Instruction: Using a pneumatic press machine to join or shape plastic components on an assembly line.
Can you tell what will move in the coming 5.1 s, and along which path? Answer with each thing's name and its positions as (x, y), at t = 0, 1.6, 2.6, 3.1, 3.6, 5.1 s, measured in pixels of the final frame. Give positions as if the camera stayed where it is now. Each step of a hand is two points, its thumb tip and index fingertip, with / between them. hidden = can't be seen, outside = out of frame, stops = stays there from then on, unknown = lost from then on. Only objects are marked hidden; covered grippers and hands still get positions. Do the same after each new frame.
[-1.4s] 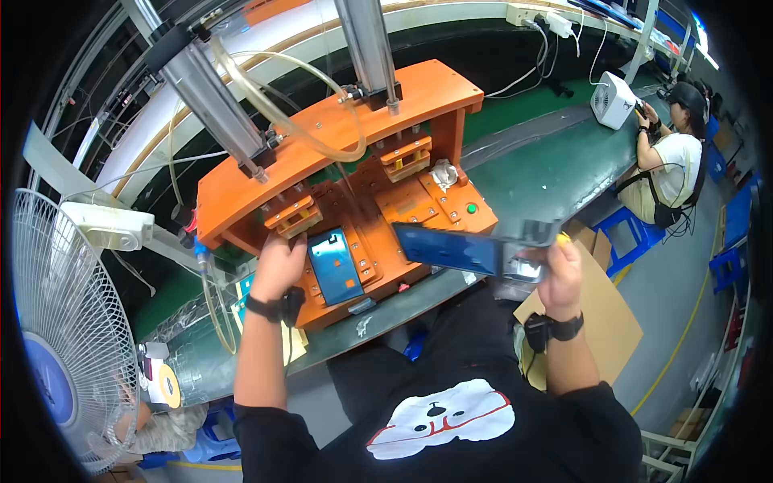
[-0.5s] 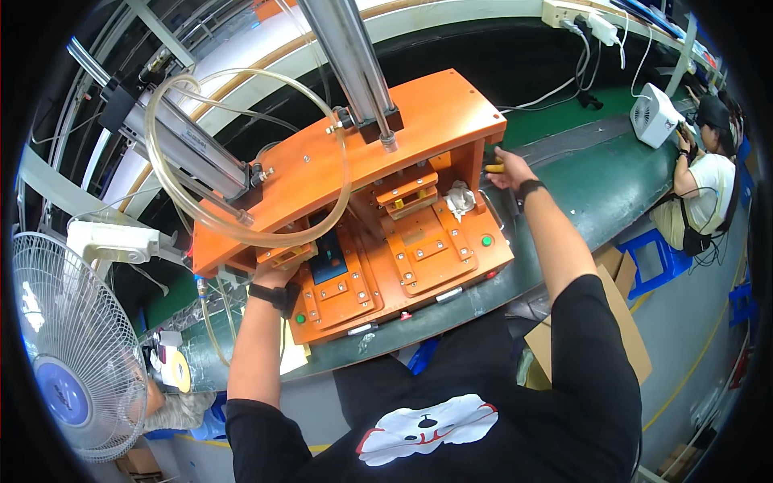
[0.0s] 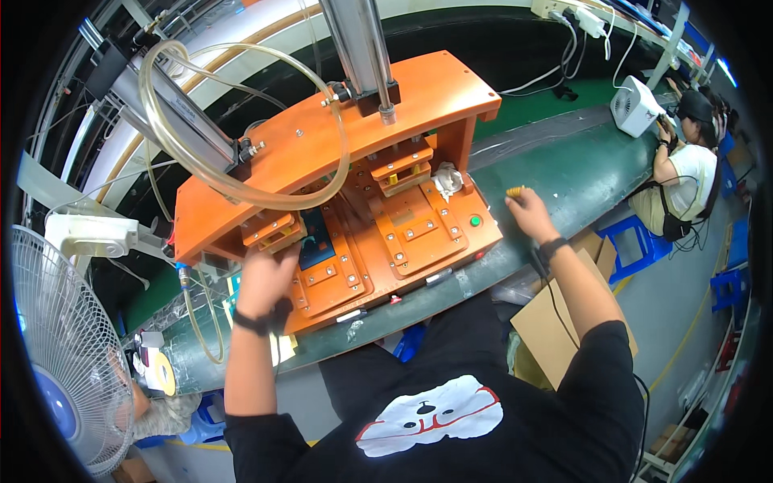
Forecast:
left hand: (296, 251)/(287, 233) (342, 300)/(301, 273) (342, 300)/(301, 272) (339, 304)/(304, 271) (333, 303)/(301, 272) (328, 317)/(288, 280)
right hand: (507, 199)/(511, 196) (506, 218)/(518, 203) (507, 218)/(518, 204) (507, 218)/(518, 205) (507, 218)/(518, 205) (481, 145)/(484, 124)

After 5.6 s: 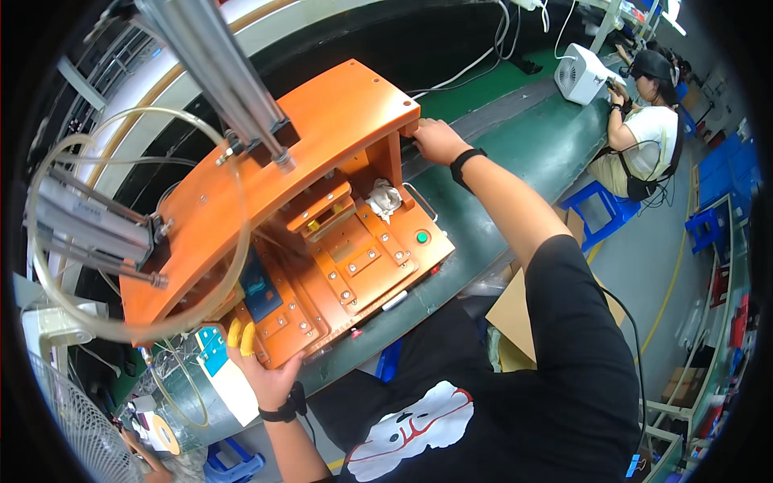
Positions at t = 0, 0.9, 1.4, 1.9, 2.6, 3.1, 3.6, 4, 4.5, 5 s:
black plastic frame panel: (353, 293) (317, 380) (249, 316) (250, 316) (267, 320) (267, 320) (267, 320) (267, 320) (267, 320) (259, 314)
blue adhesive film: (213, 350) (213, 350) (216, 355) (226, 374) (244, 387) (255, 413) (317, 402) (362, 392) (338, 386) (312, 379)
pale yellow backing sheet: (232, 384) (231, 385) (230, 379) (239, 396) (267, 406) (264, 413) (399, 333) (517, 372) hidden hidden
left hand: (299, 354)/(250, 326) (266, 387)/(247, 379) (251, 395)/(249, 389) (250, 413)/(246, 408) (303, 429)/(296, 426) (295, 420)/(278, 416) (266, 440)/(266, 426) (321, 402)/(318, 391) (350, 400)/(346, 393) (329, 414)/(323, 405)
right hand: (418, 141)/(413, 138) (417, 401)/(394, 393) (296, 337)/(274, 330) (289, 349)/(263, 322) (280, 394)/(281, 391) (297, 420)/(301, 415) (440, 324)/(432, 321) (521, 380)/(519, 382) (520, 345)/(518, 349) (292, 357)/(277, 338)

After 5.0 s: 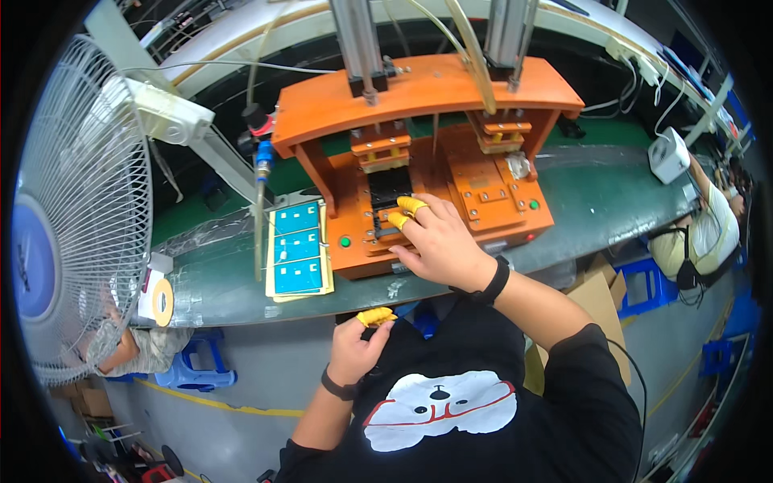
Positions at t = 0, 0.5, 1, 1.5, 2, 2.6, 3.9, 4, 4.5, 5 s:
black plastic frame panel: (390, 196) (472, 212) (602, 235) (586, 231) (564, 196) (543, 180) stops
black plastic frame panel: (572, 128) (572, 128) (572, 128) (572, 128) hidden hidden (570, 143) (589, 155) (474, 229) (364, 191)
blue adhesive film: (404, 276) (387, 253) (383, 183) (384, 183) (390, 187) (391, 187) (391, 187) (391, 187) (391, 187) hidden
left hand: (390, 325)/(388, 314) (365, 234)/(362, 218) (367, 155)/(364, 137) (371, 156)/(369, 136) (376, 194)/(367, 170) (376, 245)/(353, 211) (395, 249)/(361, 212) (393, 248)/(361, 213) (310, 273)/(305, 265) (332, 293)/(316, 281)
right hand: (399, 247)/(398, 222) (524, 220)/(516, 215) (623, 287)/(619, 279) (599, 276)/(593, 267) (581, 231)/(573, 224) (545, 212)/(541, 225) (583, 151)/(582, 148) (609, 160)/(606, 159) (555, 308)/(547, 285) (411, 234)/(399, 219)

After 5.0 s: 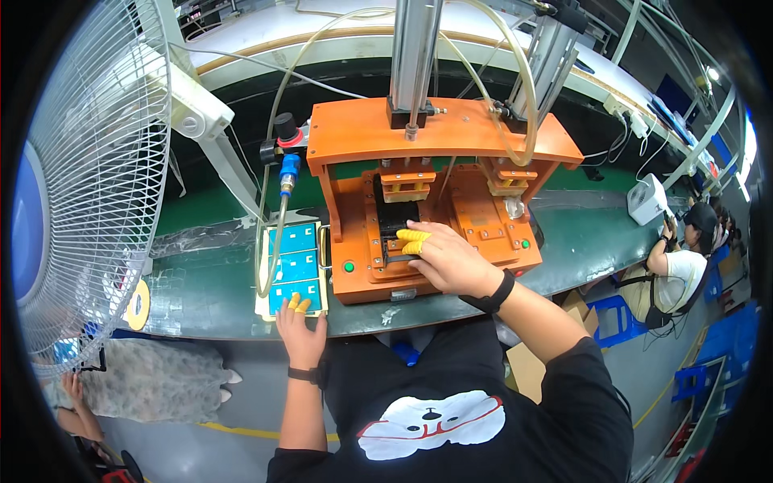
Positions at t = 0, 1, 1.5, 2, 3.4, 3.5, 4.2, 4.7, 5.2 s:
black plastic frame panel: (396, 221) (399, 234) (399, 234) (399, 234) (579, 239) (576, 236) (561, 225) (541, 214) (541, 211)
blue adhesive film: (295, 296) (296, 296) (281, 292) (234, 323) (386, 213) (386, 212) (401, 207) (400, 215) (400, 215)
left hand: (321, 316)/(307, 302) (315, 305)/(303, 300) (268, 280)/(260, 277) (228, 340)/(224, 326) (370, 180)/(368, 162) (369, 180)/(368, 163) (368, 225)/(365, 205) (345, 257)/(340, 234) (349, 261)/(340, 239)
right hand: (416, 265)/(406, 249) (345, 309)/(344, 273) (324, 340)/(320, 318) (367, 338)/(356, 316) (584, 277)/(578, 270) (582, 272)/(576, 265) (565, 255)/(558, 254) (545, 239)/(544, 246) (528, 239)/(537, 237)

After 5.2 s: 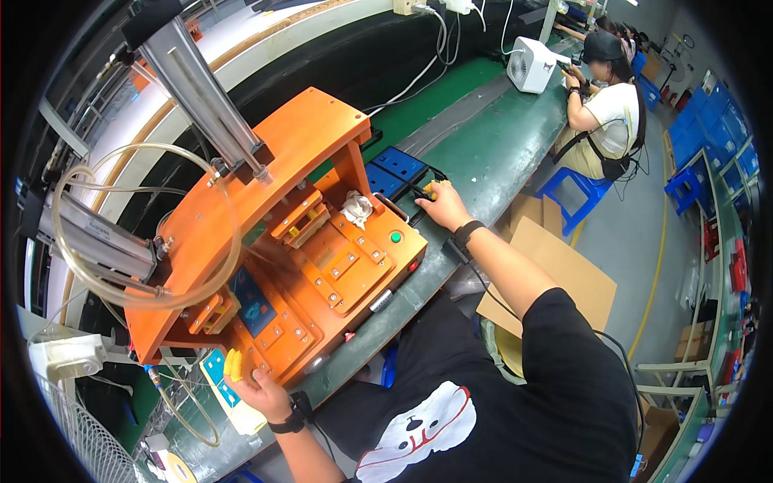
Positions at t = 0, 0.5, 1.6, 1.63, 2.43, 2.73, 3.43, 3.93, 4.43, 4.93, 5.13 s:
black plastic frame panel: hidden hidden (453, 202) (459, 209) (237, 334) (243, 326) (259, 335) (259, 335) (259, 335) (249, 307) (263, 334)
blue adhesive film: (226, 393) (226, 393) (226, 393) (226, 393) (226, 393) (226, 394) (210, 392) (198, 416) (278, 472) (305, 415) (287, 401)
left hand: (253, 371)/(236, 355) (255, 377)/(234, 365) (234, 383)/(228, 374) (227, 390)/(222, 380) (270, 378)/(248, 369) (258, 375)/(246, 370) (205, 382)/(205, 381) (181, 418)/(179, 417) (266, 469)/(255, 456) (275, 410)/(267, 395) (250, 380)/(241, 362)
right hand: (419, 202)/(428, 191) (420, 190)/(438, 187) (514, 161)/(501, 157) (539, 167)/(523, 161) (290, 350)/(265, 342) (291, 362)/(263, 331) (282, 418)/(259, 393) (292, 432)/(276, 415) (303, 377)/(286, 366) (288, 350)/(283, 347) (303, 351)/(303, 338)

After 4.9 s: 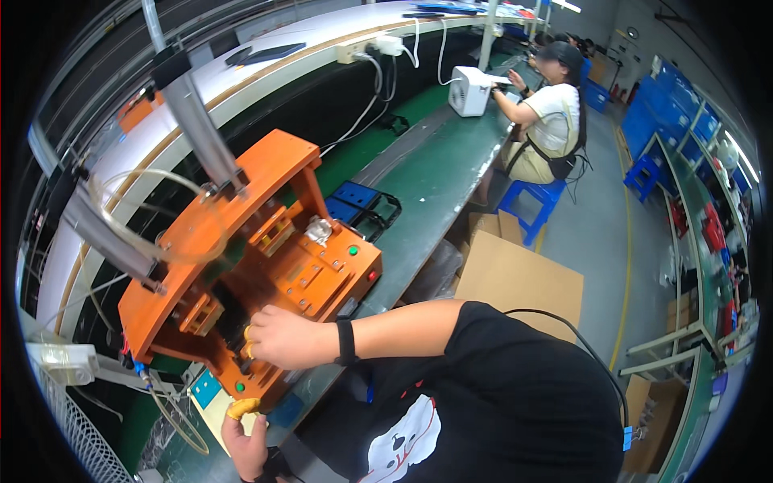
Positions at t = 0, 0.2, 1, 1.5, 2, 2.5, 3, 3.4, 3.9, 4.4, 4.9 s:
black plastic frame panel: (232, 316) (244, 328) (441, 205) (433, 195) (407, 180) (381, 181) stops
blue adhesive film: (286, 411) (269, 395) (232, 320) stops
left hand: (261, 419)/(252, 403) (235, 388)/(227, 372) (205, 314)/(196, 298) (209, 315)/(194, 304) (226, 326)/(214, 322) (244, 379)/(223, 364) (251, 378)/(226, 364) (250, 378)/(222, 363) (250, 377)/(226, 363) (280, 373)/(234, 353) (275, 377)/(232, 357)
right hand: (268, 355)/(263, 352) (279, 341)/(279, 331) (494, 230)/(484, 228) (471, 220)/(463, 219) (437, 193)/(430, 195) (406, 194)/(410, 201) (405, 199)/(410, 200) (396, 204)/(402, 201) (395, 209)/(404, 200) (417, 218)/(427, 195) (413, 220)/(430, 200)

